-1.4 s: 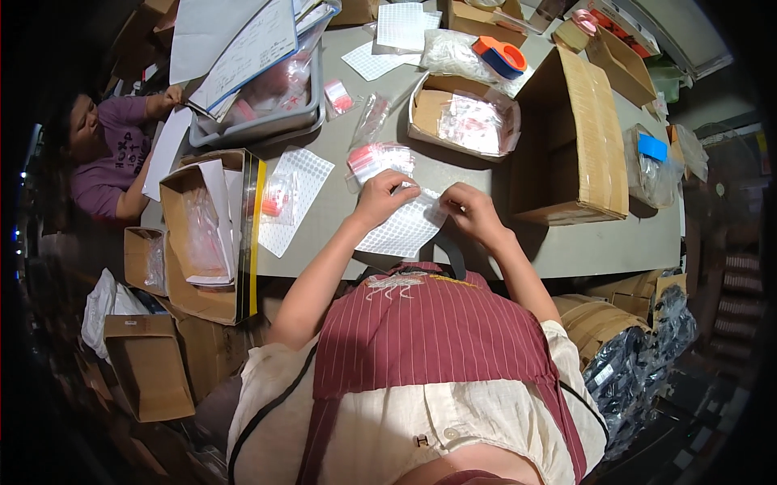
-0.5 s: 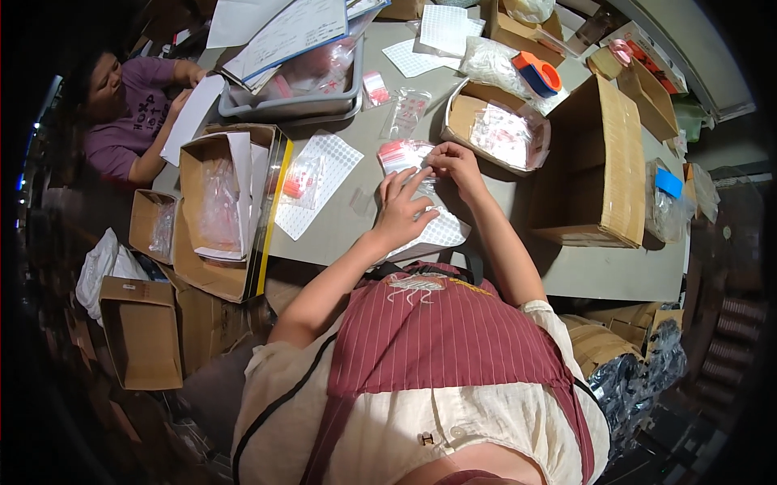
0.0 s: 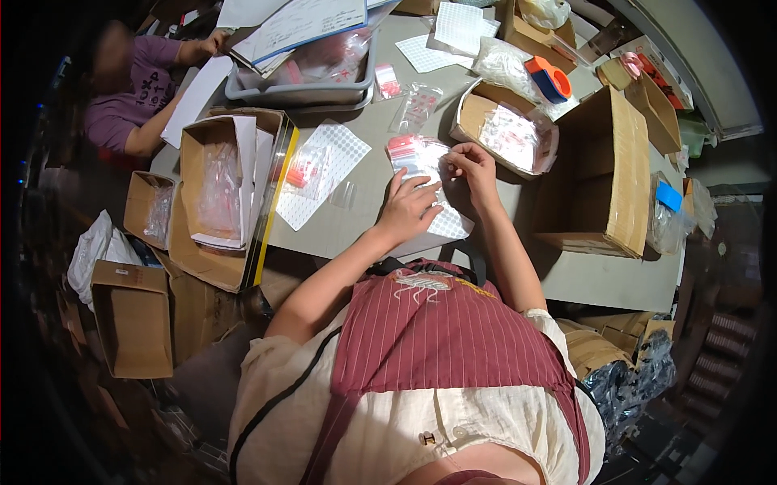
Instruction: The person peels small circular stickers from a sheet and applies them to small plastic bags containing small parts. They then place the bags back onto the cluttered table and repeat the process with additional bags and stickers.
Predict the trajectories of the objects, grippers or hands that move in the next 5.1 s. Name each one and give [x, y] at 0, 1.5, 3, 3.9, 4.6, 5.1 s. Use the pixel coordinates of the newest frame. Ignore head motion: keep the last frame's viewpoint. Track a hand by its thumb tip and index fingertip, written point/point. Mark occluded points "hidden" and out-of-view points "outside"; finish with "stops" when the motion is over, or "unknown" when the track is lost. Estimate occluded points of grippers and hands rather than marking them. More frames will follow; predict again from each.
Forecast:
white sheet of round stickers: [439, 223] [443, 224] [429, 235] stops
small clear zip bag: [439, 167] [494, 139] hidden hidden hidden hidden
small clear zip bag: [345, 194] [345, 194] [304, 232] [312, 230] [308, 242] [331, 222]
left hand: [439, 208]/[432, 202] [442, 204]/[436, 197] [450, 200]/[449, 183] [449, 201]/[444, 192] [450, 201]/[444, 195] [448, 198]/[446, 188]
right hand: [451, 155]/[451, 154] [485, 150]/[490, 138] [354, 216]/[343, 208] [355, 209]/[346, 199] [358, 218]/[342, 208] [371, 195]/[361, 189]

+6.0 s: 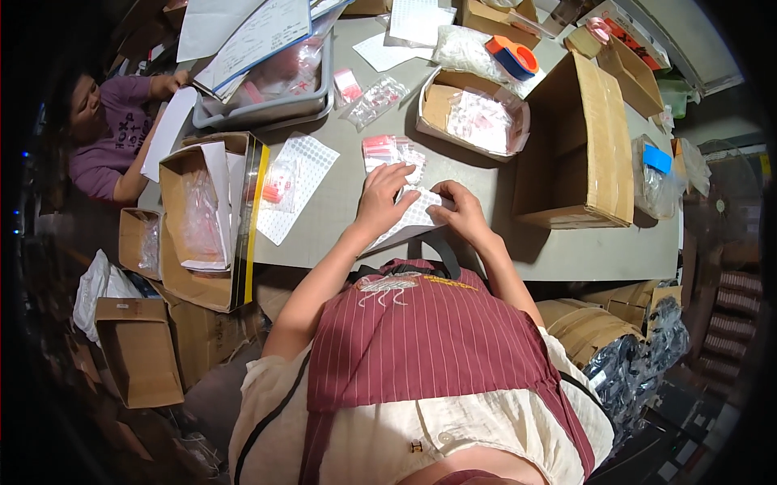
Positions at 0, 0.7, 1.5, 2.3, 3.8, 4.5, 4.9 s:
right hand: [432, 209]/[437, 192] [437, 205]/[438, 191] [439, 191]/[432, 184] [434, 180]/[436, 179] [438, 186]/[433, 165] [444, 173]/[439, 152] [427, 166]/[426, 171]

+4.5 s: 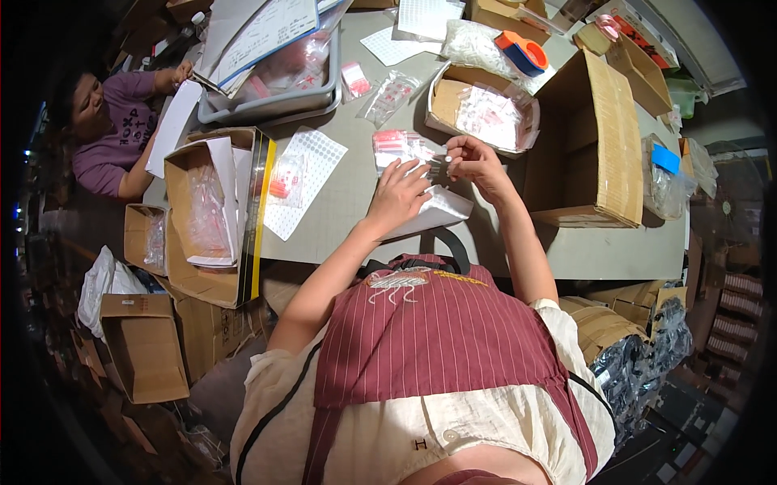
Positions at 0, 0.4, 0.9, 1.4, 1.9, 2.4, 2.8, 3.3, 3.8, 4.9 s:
white sheet of round stickers: [435, 211] [437, 214] [436, 214] [437, 213] [439, 222] [440, 217] [437, 228] stops
small clear zip bag: [436, 167] [428, 172] [419, 169] [428, 170] [420, 169] [432, 169] [436, 172] [435, 182] [432, 182] [438, 184]
left hand: [427, 194]/[426, 185] [428, 200]/[426, 192] [427, 201]/[426, 193] [428, 202]/[429, 193] [430, 210]/[429, 202] [429, 206]/[429, 197] [429, 211]/[436, 204] stops
right hand: [454, 169]/[449, 147] [437, 161]/[436, 166] [430, 174]/[435, 170] [443, 188]/[455, 185] [430, 167]/[429, 157] [446, 178]/[465, 164] [449, 181]/[467, 165] [435, 167]/[431, 151] [438, 168]/[432, 145] [449, 166]/[455, 154]

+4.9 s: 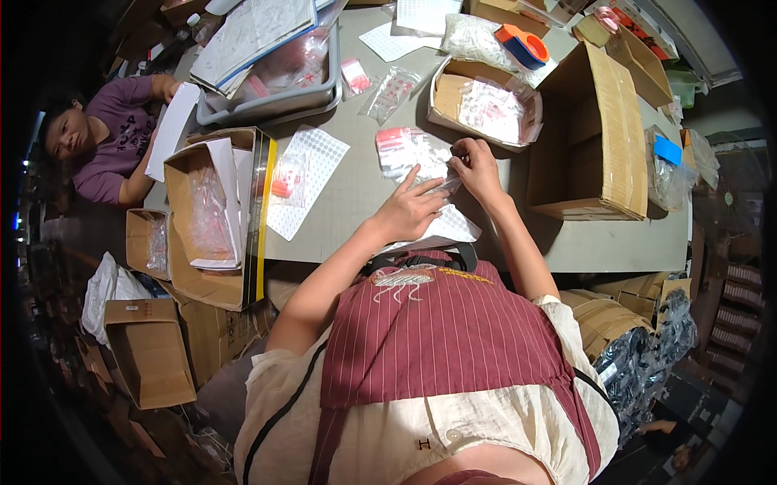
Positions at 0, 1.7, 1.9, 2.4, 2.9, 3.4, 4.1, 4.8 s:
white sheet of round stickers: [442, 227] [441, 225] [441, 224] [442, 221] [437, 218] [426, 209] [419, 202] [419, 210]
small clear zip bag: [442, 179] [439, 172] [445, 167] [492, 108] hidden hidden hidden hidden
left hand: [435, 213]/[441, 205] [434, 212]/[435, 203] [433, 209]/[433, 201] [433, 209]/[433, 201] [431, 206]/[430, 196] [426, 191]/[428, 179] [418, 177]/[414, 176] [418, 181]/[414, 181]
right hand: [452, 161]/[457, 149] [454, 167]/[454, 164] [458, 162]/[458, 158] [501, 110]/[503, 101] [465, 170]/[465, 152] [447, 202]/[448, 191] [443, 183]/[443, 167] [437, 187]/[432, 178]

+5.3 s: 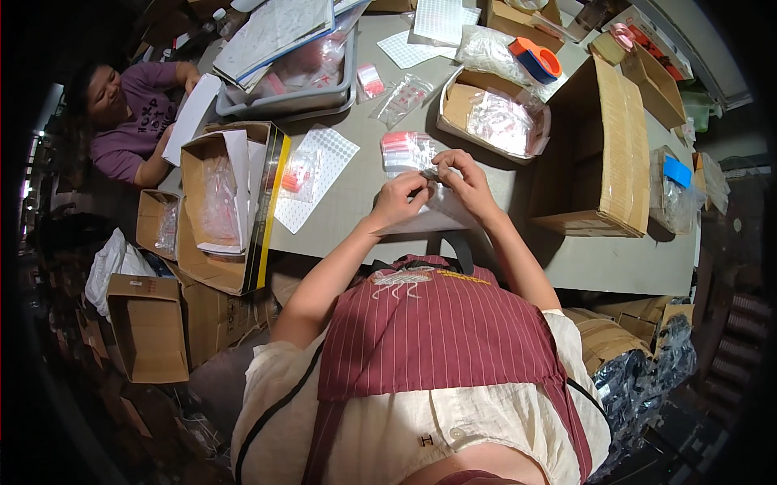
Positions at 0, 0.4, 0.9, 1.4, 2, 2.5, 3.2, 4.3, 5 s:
white sheet of round stickers: [430, 215] [437, 231] [444, 227] [444, 227] [443, 219] [445, 215] [432, 217] [429, 221] [437, 221]
small clear zip bag: hidden [427, 168] [439, 164] [435, 161] [439, 161] [493, 121] hidden hidden hidden
left hand: [427, 192]/[425, 188] [437, 207]/[433, 201] [440, 206]/[436, 200] [441, 206]/[437, 201] [438, 201]/[432, 195] [435, 197]/[429, 195] [434, 199]/[433, 190] [439, 199]/[434, 193] [440, 204]/[439, 195]
right hand: [440, 174]/[442, 171] [438, 180]/[437, 175] [449, 165]/[451, 167] [439, 173]/[444, 168] [451, 166]/[453, 160] [494, 128]/[491, 130] [459, 193]/[456, 186] [464, 193]/[460, 172] [456, 177]/[461, 173]

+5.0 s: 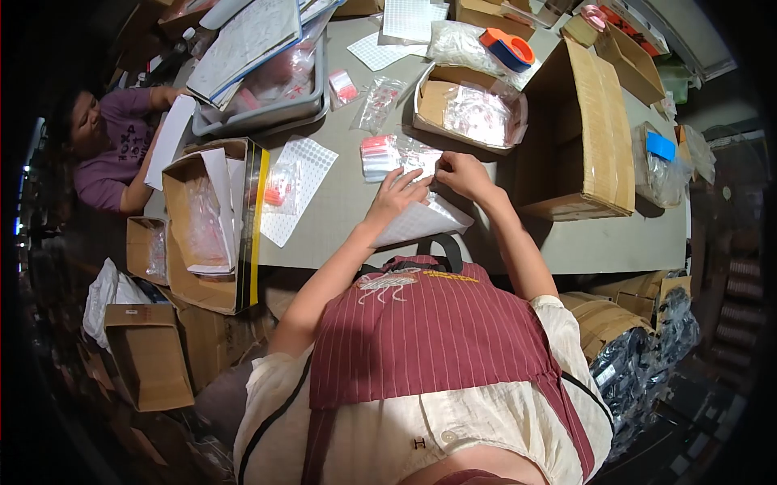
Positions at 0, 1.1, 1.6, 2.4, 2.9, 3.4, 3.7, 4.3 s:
white sheet of round stickers: [422, 219] [420, 218] [416, 223] [435, 219] [438, 216] [436, 222] [422, 224] [436, 224]
small clear zip bag: [424, 166] [483, 114] hidden hidden hidden hidden hidden hidden
right hand: [437, 173]/[442, 169] [485, 122]/[490, 104] [436, 196]/[434, 184] [438, 168]/[442, 169] [446, 185]/[457, 180] [435, 165]/[435, 158] [436, 164]/[437, 156] [443, 176]/[445, 169]

